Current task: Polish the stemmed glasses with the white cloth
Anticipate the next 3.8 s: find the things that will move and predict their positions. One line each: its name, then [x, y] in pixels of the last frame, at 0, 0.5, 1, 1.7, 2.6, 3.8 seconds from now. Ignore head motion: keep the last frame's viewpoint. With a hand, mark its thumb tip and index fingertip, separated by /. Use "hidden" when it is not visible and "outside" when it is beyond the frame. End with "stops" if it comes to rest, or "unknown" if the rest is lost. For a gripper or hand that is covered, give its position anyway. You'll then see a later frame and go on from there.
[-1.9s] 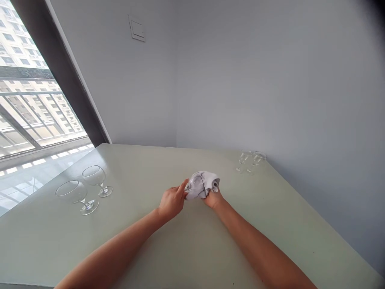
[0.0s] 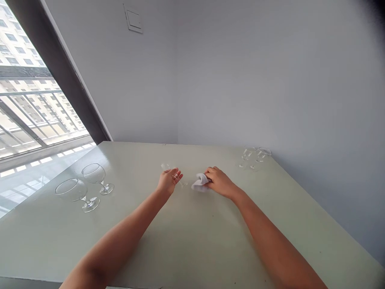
white cloth: [200, 182] [192, 191] [194, 186] [198, 179] [188, 215] [189, 215]
clear stemmed glass: [171, 173] [174, 169] [186, 169] [180, 177] [180, 187] [183, 192]
left hand: [178, 169]/[174, 170] [178, 167]/[177, 167] [194, 178]/[191, 162] [169, 182]/[173, 175] [170, 186]/[178, 180] [181, 196]/[179, 191]
right hand: [203, 184]/[203, 186] [192, 188]/[191, 186] unknown

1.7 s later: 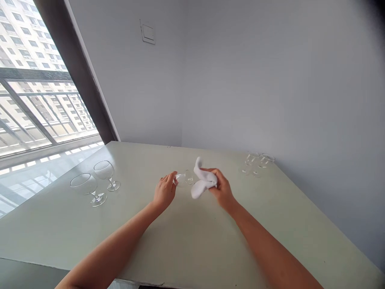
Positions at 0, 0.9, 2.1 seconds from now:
white cloth: [203, 180] [192, 213] [192, 214]
clear stemmed glass: [185, 177] [184, 187] [187, 192]
left hand: [174, 182]/[178, 175] [175, 185]/[183, 180] [185, 196]/[183, 191]
right hand: [207, 185]/[206, 180] [189, 197]/[184, 186] [191, 196]/[186, 188]

